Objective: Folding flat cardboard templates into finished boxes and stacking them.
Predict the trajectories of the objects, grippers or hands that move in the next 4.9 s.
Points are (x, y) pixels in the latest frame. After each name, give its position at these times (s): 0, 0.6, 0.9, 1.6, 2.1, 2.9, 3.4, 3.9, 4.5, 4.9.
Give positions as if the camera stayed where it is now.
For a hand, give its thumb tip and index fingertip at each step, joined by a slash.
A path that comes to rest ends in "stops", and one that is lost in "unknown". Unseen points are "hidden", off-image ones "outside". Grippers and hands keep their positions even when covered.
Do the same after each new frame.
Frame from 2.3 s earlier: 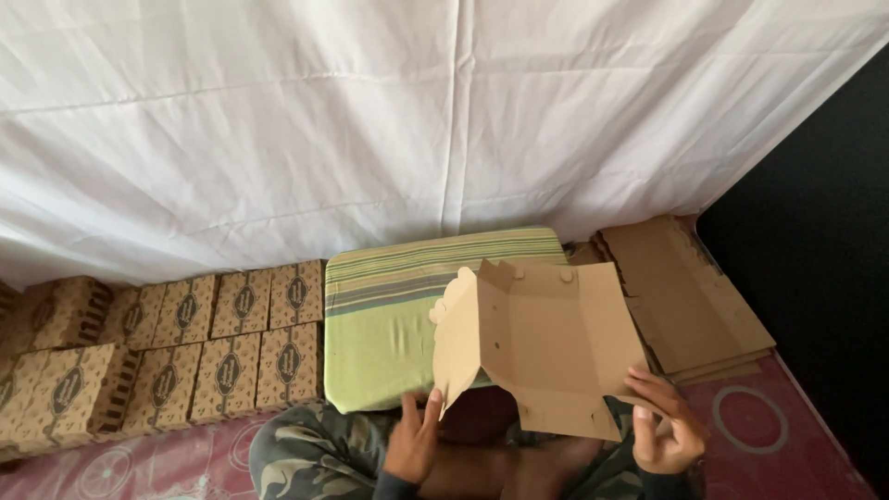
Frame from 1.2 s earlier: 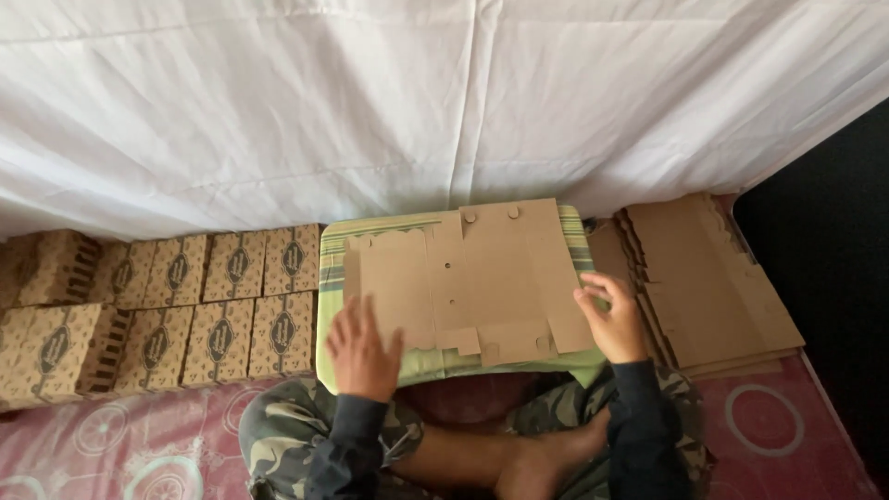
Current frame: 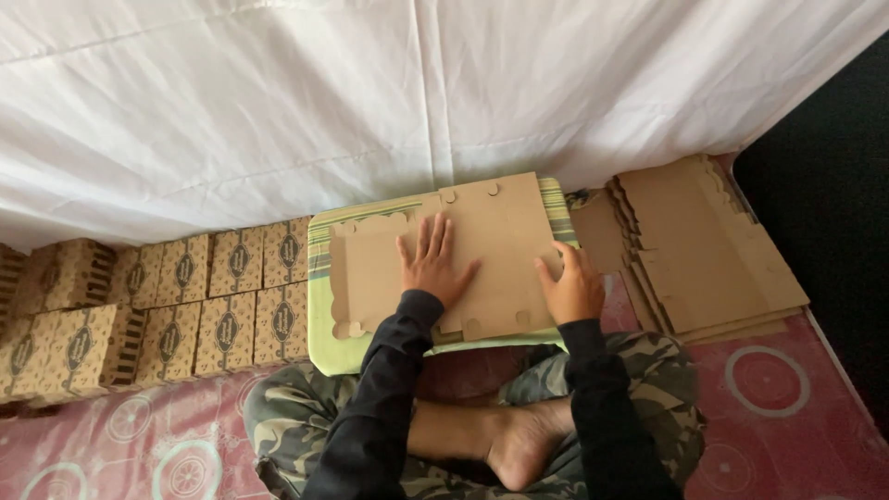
brown cardboard box template: (451, 260) (436, 264) (428, 263) (430, 263) (425, 261) (424, 260) (421, 261) (424, 263) (421, 260) (427, 265)
left hand: (480, 263)/(451, 221) (468, 269)/(449, 233) (468, 271)/(450, 237) (465, 270)/(447, 234) (464, 268)/(448, 233) (462, 268)/(447, 232) (462, 268)/(446, 234) stops
right hand: (535, 263)/(554, 245) (500, 269)/(499, 248) (490, 285)/(496, 251) (472, 208)/(490, 177) (481, 264)/(501, 227) (493, 371)/(518, 323) (488, 310)/(509, 268) (463, 200)/(488, 167) (490, 327)/(514, 284) (506, 351)/(530, 313)

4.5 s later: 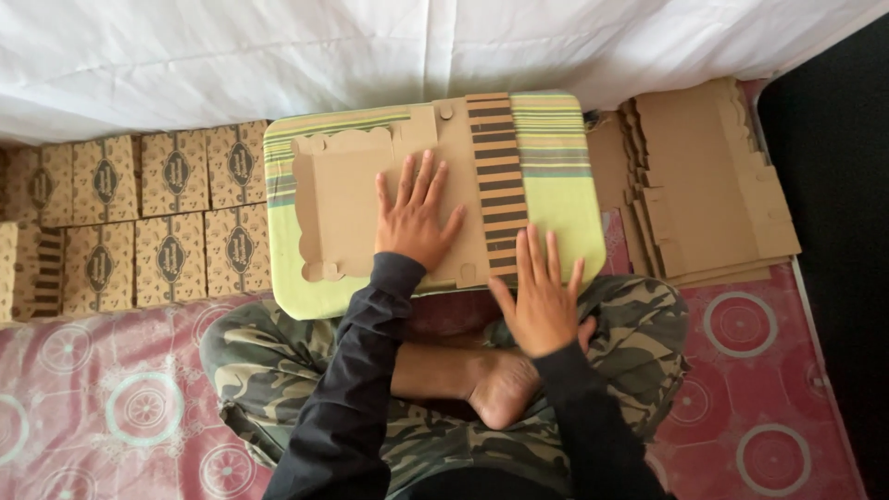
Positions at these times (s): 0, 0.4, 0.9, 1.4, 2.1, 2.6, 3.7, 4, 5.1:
brown cardboard box template: (414, 197) (420, 203) (434, 219) (403, 226) (378, 221) (389, 220) (384, 213) stops
left hand: (463, 210)/(444, 165) (457, 209)/(436, 168) (403, 237)/(367, 194) (366, 229)/(344, 197) (381, 245)/(359, 202) (386, 245)/(365, 203) (384, 242)/(360, 198) stops
right hand: (491, 281)/(521, 233) (506, 307)/(536, 268) (546, 273)/(550, 273) (472, 278)/(475, 256) (418, 275)/(435, 228) (400, 157)/(428, 115) (413, 288)/(443, 236) (424, 337)/(453, 280) (401, 152)/(427, 116)

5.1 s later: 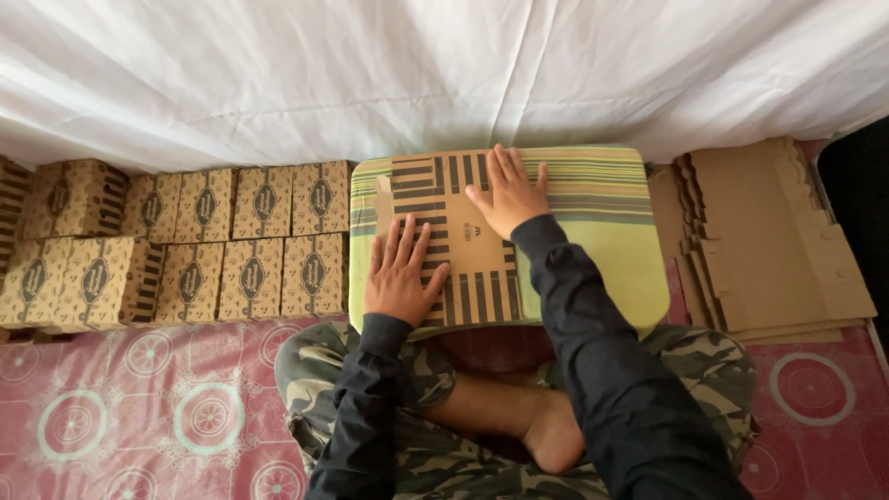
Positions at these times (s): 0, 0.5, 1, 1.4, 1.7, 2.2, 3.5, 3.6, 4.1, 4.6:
brown cardboard box template: (450, 239) (448, 237) (448, 236) (447, 240) (454, 235) (495, 239) (503, 229) stops
left hand: (447, 264)/(428, 223) (447, 263)/(428, 222) (445, 263)/(423, 220) (409, 251)/(382, 225) (406, 255)/(381, 219) (563, 287)/(576, 260) (447, 211)/(398, 171) (445, 200)/(396, 163) (446, 253)/(396, 214) (459, 323)/(404, 280)
right hand: (468, 186)/(491, 155) (469, 223)/(493, 185) (479, 350)/(508, 292) (487, 373)/(503, 326) (503, 363)/(519, 331) (592, 308)/(628, 282) (547, 246)/(556, 226) stops

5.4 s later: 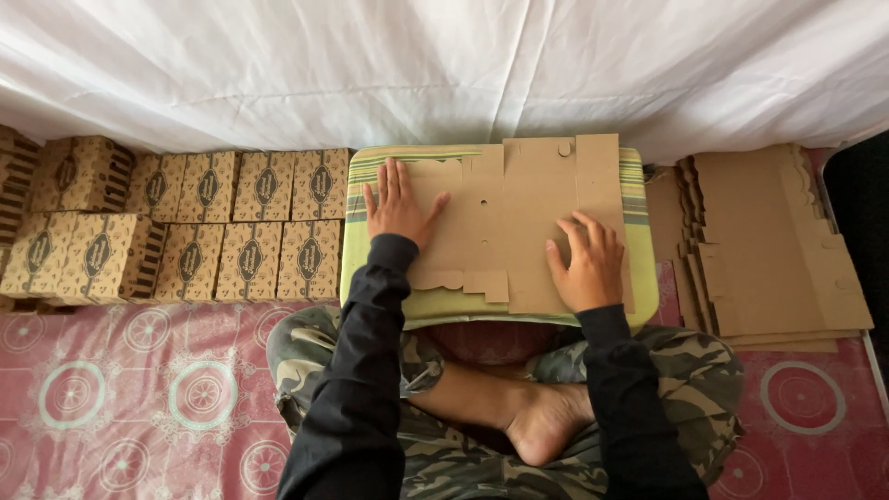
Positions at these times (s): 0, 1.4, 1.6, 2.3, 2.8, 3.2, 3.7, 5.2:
brown cardboard box template: (506, 225) (507, 228) (512, 230) (536, 226) (548, 224) (542, 223) (544, 223) (550, 224)
left hand: (449, 194)/(400, 163) (389, 270)/(386, 265) (404, 254)/(407, 253) (513, 253)/(473, 213) (513, 175)/(475, 141) (514, 236)/(474, 201) (516, 323)/(479, 271) (520, 319)/(483, 270)
right hand: (549, 245)/(559, 225) (546, 244)/(557, 225) (547, 245)/(557, 225) (568, 242)/(561, 226) (545, 244)/(550, 214) stops

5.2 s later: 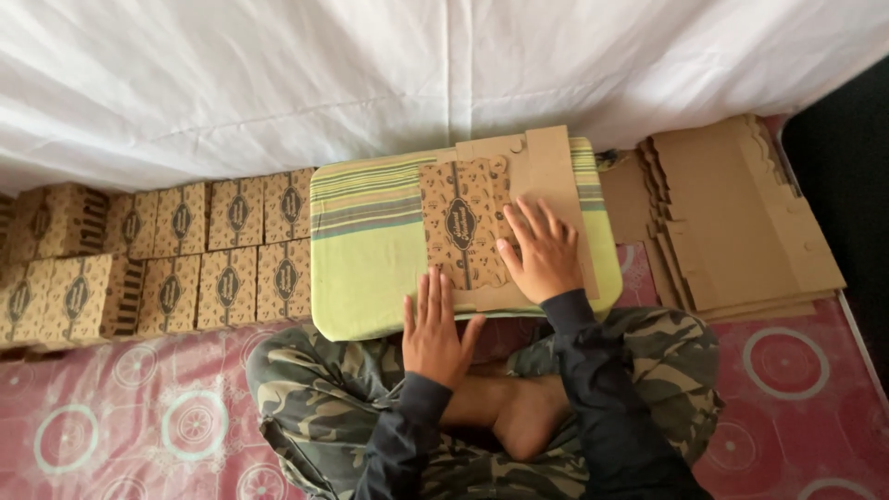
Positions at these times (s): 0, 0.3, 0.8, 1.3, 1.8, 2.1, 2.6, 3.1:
left hand: (485, 318)/(444, 274) (486, 280)/(440, 243) (471, 187)/(427, 157) (477, 258)/(435, 222) (475, 304)/(440, 272) (487, 289)/(440, 229) (515, 290)/(493, 222) (489, 277)/(481, 275)
right hand: (500, 243)/(505, 208) (499, 243)/(504, 208) (499, 240)/(504, 209) (499, 242)/(503, 210) (514, 227)/(519, 209) (518, 226)/(526, 208) (519, 226)/(526, 214) (524, 224)/(527, 217)

